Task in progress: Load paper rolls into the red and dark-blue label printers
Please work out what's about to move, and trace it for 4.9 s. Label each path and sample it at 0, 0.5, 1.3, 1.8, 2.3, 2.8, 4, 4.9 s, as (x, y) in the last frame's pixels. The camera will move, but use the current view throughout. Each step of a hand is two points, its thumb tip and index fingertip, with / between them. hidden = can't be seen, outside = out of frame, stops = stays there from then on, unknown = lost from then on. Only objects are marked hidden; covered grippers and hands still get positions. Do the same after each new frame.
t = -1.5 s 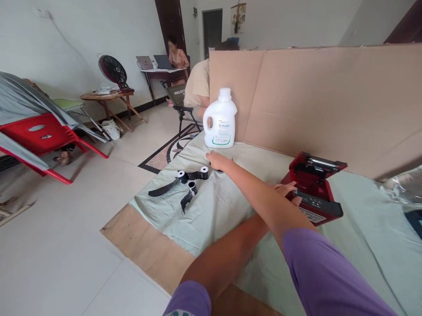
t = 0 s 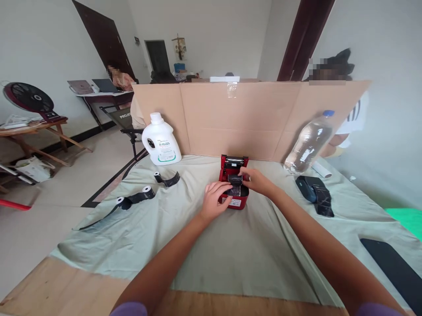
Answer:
black paper roll with white ends: (160, 178) (160, 178) (160, 178) (160, 177) (152, 192) (133, 218) stops
left hand: (229, 195)/(233, 189) (228, 187)/(234, 186) (213, 177)/(215, 176) (162, 176)/(160, 175) (152, 197)/(147, 193) (174, 189)/(172, 182) (227, 190)/(228, 179) (221, 186)/(223, 184)
right hand: (244, 182)/(239, 179) (241, 181)/(234, 180) (233, 180)/(229, 183) (232, 182)/(228, 185) (232, 182)/(228, 185) (234, 182)/(228, 185) (244, 182)/(245, 167) (244, 183)/(243, 170)

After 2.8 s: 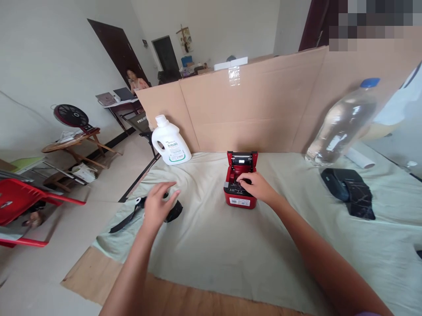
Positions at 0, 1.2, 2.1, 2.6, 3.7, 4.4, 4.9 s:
red label printer with black lid: (241, 185) (242, 185) (241, 185) (241, 184) (213, 173) (172, 168) (174, 169)
left hand: (180, 191)/(178, 184) (234, 191)/(235, 178) (228, 186)/(231, 183) (228, 178)/(227, 169) (203, 171)/(206, 162) (165, 167)/(169, 165) (155, 182)/(153, 180)
right hand: (241, 181)/(236, 184) (255, 179)/(256, 162) (255, 181)/(254, 166) (255, 181)/(254, 167) (215, 189)/(223, 167) (170, 178)/(181, 162) (293, 178)/(298, 169)

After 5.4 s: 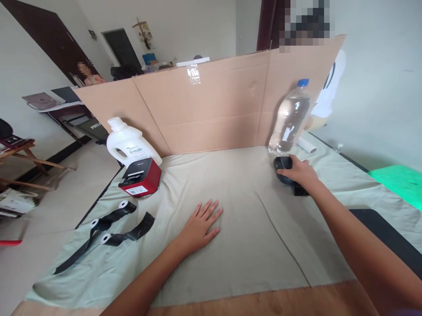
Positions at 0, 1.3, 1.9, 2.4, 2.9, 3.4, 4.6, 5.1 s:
dark-blue label printer: (287, 169) (215, 184) (215, 184) (215, 183) (215, 178) stops
black marbled paper roll: (300, 189) (215, 197) (215, 196) (214, 195) (214, 195) (214, 186) (78, 201) (105, 224)
left hand: (220, 229)/(225, 210) (204, 181)/(206, 180) (205, 181)/(208, 180) (206, 181)/(207, 183) (206, 183)/(208, 184) (206, 183)/(207, 185) (207, 214)/(211, 208) unknown
right hand: (276, 170)/(287, 159) (223, 177)/(222, 169) (223, 177)/(222, 171) (220, 174)/(217, 165) (218, 153)/(218, 159) (219, 177)/(216, 174) (104, 181)/(115, 185) (120, 213)/(117, 215)

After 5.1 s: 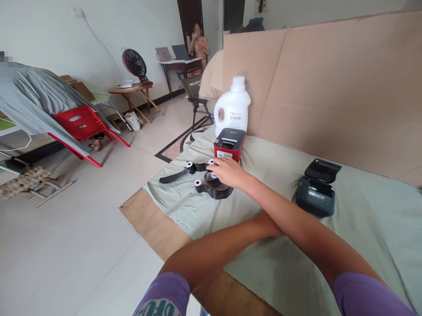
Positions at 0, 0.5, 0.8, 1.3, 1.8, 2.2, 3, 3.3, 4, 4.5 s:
black marbled paper roll: (213, 176) (225, 167) (233, 161) (235, 159) (221, 165) (202, 167) (288, 165) (332, 189) (327, 199) (327, 212)
right hand: (214, 171)/(209, 170) (232, 166)/(222, 161) (237, 164)/(234, 154) (240, 159)/(238, 156) (220, 167)/(214, 161) (202, 173)/(199, 168) (284, 169)/(286, 164) (323, 180)/(320, 176) (324, 186)/(322, 183) (325, 195)/(317, 182)

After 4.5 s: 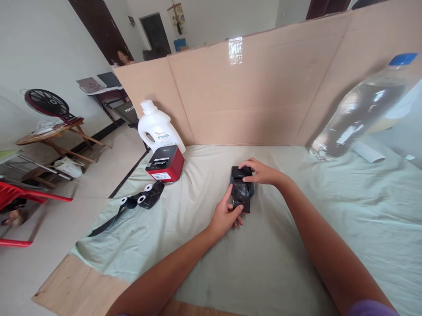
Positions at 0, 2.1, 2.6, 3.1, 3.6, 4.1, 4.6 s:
red label printer with black lid: (165, 164) (165, 164) (167, 163) (192, 155) (247, 182) (246, 184) (247, 186)
dark-blue label printer: (242, 180) (349, 180) stops
black marbled paper roll: (241, 195) (367, 194) stops
left hand: (245, 205)/(229, 186) (300, 167)/(298, 163) (147, 164)/(150, 164) (177, 156)/(182, 157) (237, 198)/(231, 177) (235, 200)/(229, 178) (231, 200)/(230, 190)
right hand: (244, 178)/(238, 169) (365, 158)/(367, 153) unknown

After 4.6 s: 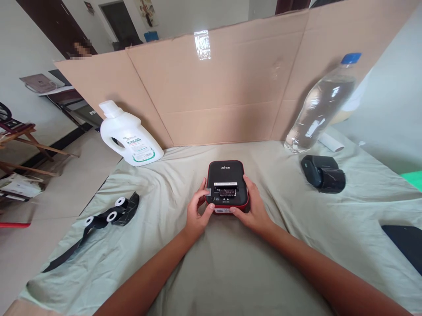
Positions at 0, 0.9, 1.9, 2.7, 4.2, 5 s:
black paper roll with white ends: (115, 218) (115, 218) (115, 218) (115, 218) (166, 184) (225, 187)
thin black paper roll: hidden (226, 188) (223, 181) (141, 187) (146, 197) (146, 197)
right hand: (230, 207)/(244, 175) (230, 206)/(246, 172) (228, 184)/(226, 184) (140, 192)/(139, 187) (165, 189)/(167, 177) (230, 178)/(228, 173)

